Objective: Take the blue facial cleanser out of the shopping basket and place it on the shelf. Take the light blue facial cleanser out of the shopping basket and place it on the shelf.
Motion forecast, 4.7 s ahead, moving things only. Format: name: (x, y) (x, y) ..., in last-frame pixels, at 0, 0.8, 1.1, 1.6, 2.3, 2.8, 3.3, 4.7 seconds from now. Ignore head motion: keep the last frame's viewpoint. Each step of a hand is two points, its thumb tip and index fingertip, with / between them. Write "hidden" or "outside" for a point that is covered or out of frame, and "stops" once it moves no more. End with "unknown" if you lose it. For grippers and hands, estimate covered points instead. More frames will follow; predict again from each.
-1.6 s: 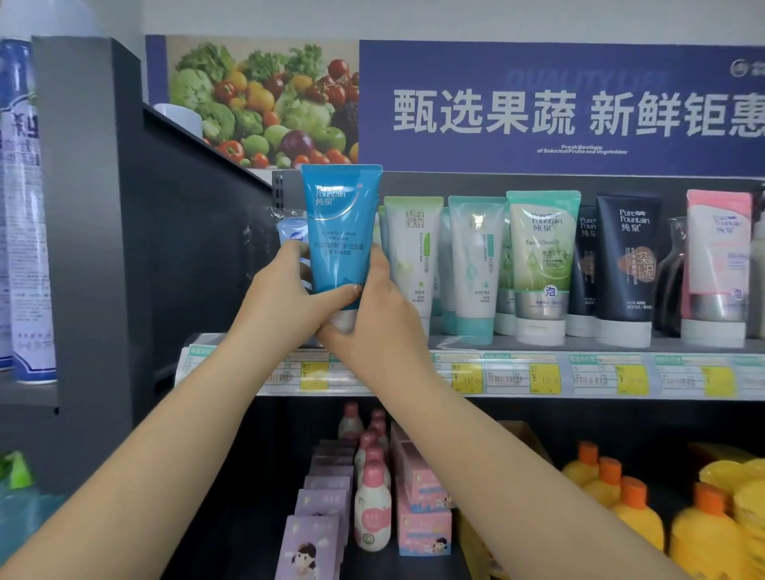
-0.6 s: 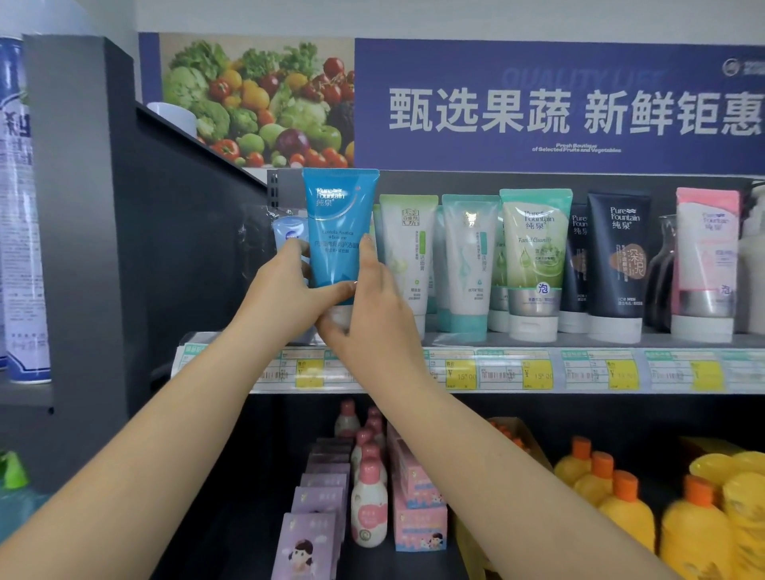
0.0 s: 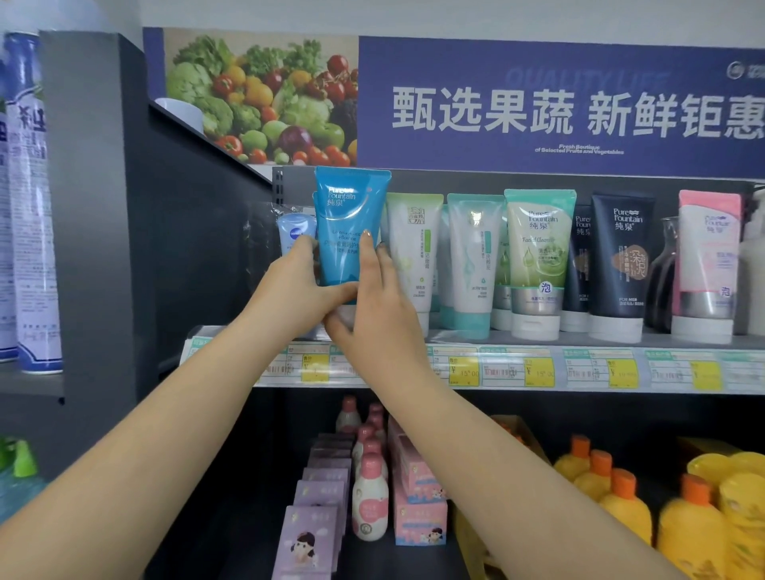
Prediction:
blue Pure Fountain facial cleanser tube: (349, 237) (344, 250) stops
left hand: (362, 279)/(335, 251) (358, 284)/(326, 261) (364, 287)/(317, 250) (484, 500)/(480, 418) outside outside outside outside
right hand: (324, 306)/(364, 226) (351, 306)/(363, 246) (399, 305)/(409, 257) (497, 478)/(485, 411) outside outside outside outside

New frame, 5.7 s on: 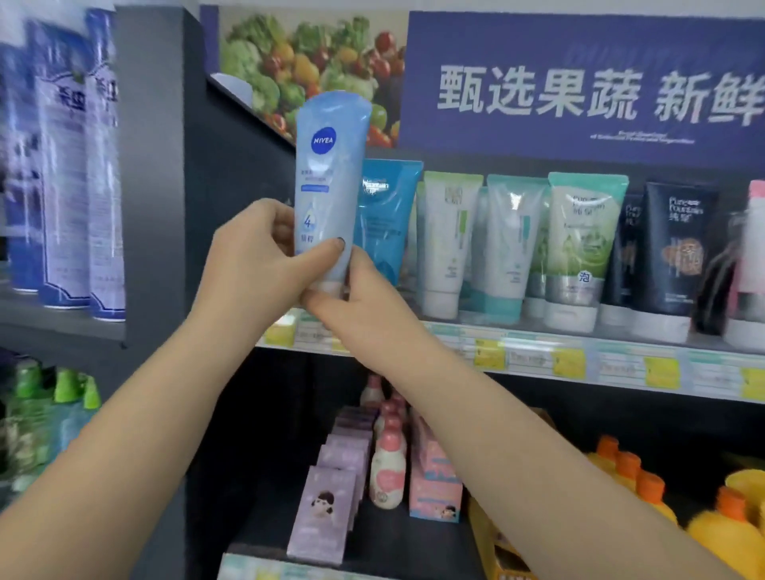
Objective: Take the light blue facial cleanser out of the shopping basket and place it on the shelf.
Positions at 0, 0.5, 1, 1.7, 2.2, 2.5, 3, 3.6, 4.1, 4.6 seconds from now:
light blue Nivea facial cleanser tube: (326, 191) (306, 172) (312, 203) (317, 213) (321, 215) (318, 213) (303, 214) (314, 228) stops
left hand: (336, 239)/(311, 225) (327, 209)/(281, 204) (323, 227)/(300, 235) (320, 246)/(301, 237) (312, 261)/(308, 262) (308, 254)/(309, 260) unknown
right hand: (289, 283)/(316, 246) (279, 257)/(314, 196) (296, 253)/(321, 229) (293, 255)/(321, 228) (298, 269)/(324, 232) (297, 264)/(326, 230) (289, 267)/(309, 199) (390, 356)/(361, 261) outside/(525, 523) outside

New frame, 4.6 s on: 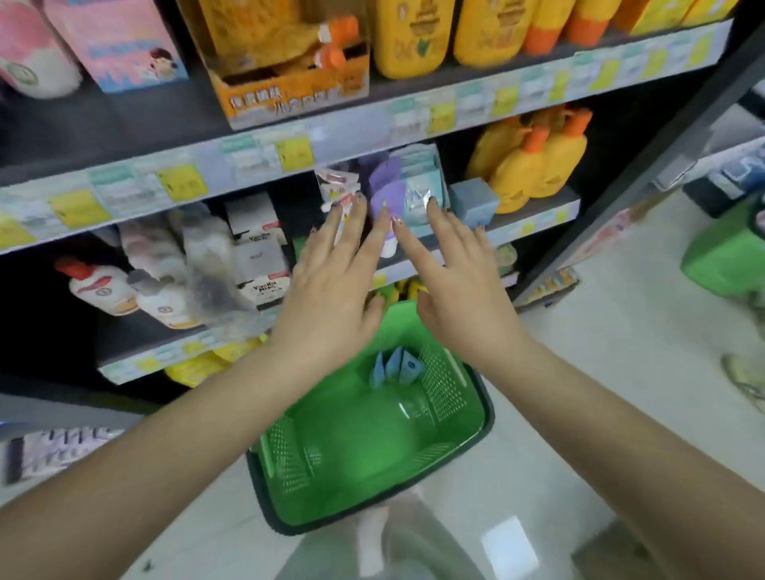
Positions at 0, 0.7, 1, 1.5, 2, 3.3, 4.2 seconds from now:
light blue Nivea facial cleanser tube: (378, 371) (378, 371) (378, 371) (379, 371) (389, 340) hidden hidden
left hand: (378, 294)/(382, 207) (378, 376)/(380, 344) (376, 375)/(371, 370) (372, 375)/(370, 384) (383, 335)/(386, 345) unknown
right hand: (435, 288)/(402, 219) (439, 384)/(413, 337) (435, 380)/(408, 338) (432, 374)/(413, 332) (419, 370)/(428, 313) unknown

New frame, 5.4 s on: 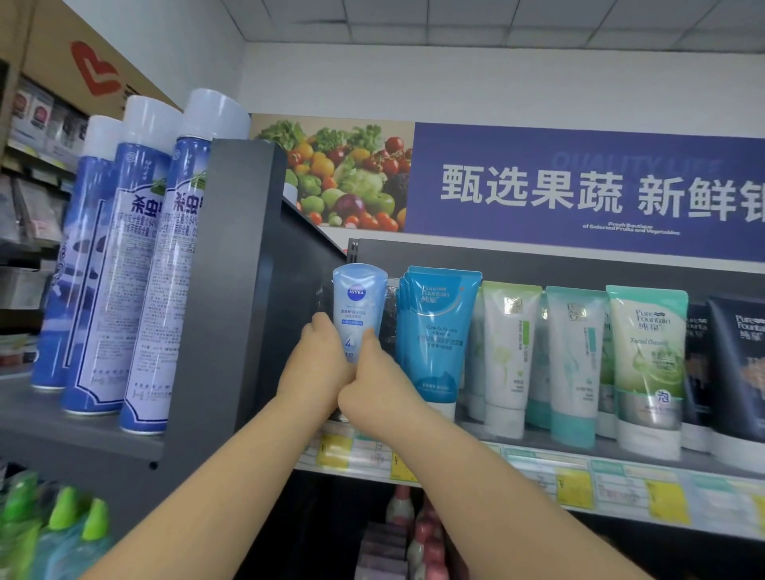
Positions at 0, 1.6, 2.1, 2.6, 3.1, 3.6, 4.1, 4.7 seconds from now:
light blue Nivea facial cleanser tube: (356, 317) hidden hidden hidden hidden hidden hidden (409, 348)
left hand: (367, 350)/(334, 326) outside outside outside outside outside outside outside

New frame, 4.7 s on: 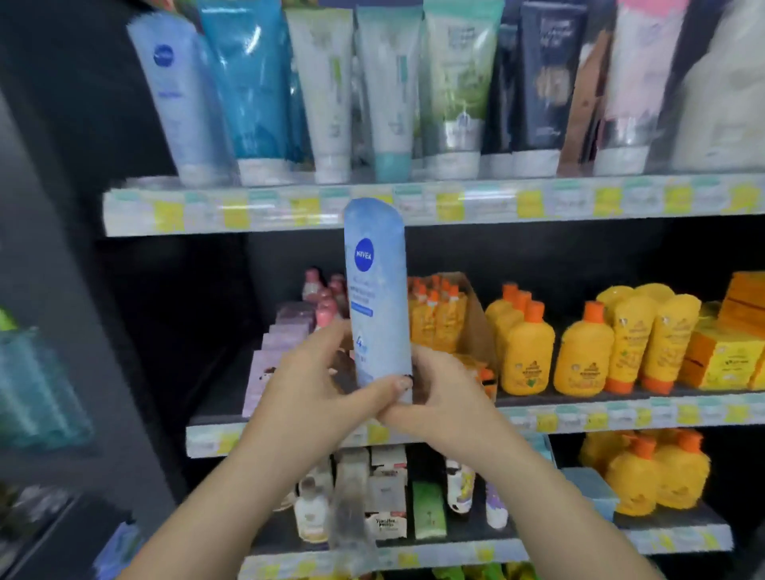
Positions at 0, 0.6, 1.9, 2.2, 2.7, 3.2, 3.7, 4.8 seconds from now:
light blue Nivea facial cleanser tube: (379, 299) (92, 3) (169, 90) stops
left hand: (411, 385)/(401, 337) (155, 87)/(122, 86) (210, 134)/(167, 128) (266, 165)/(235, 114) (434, 441)/(436, 386) outside outside outside
right hand: (368, 406)/(355, 358) (136, 159)/(168, 131) (251, 182)/(270, 153) (287, 204)/(298, 174) (460, 417)/(454, 374) outside outside outside

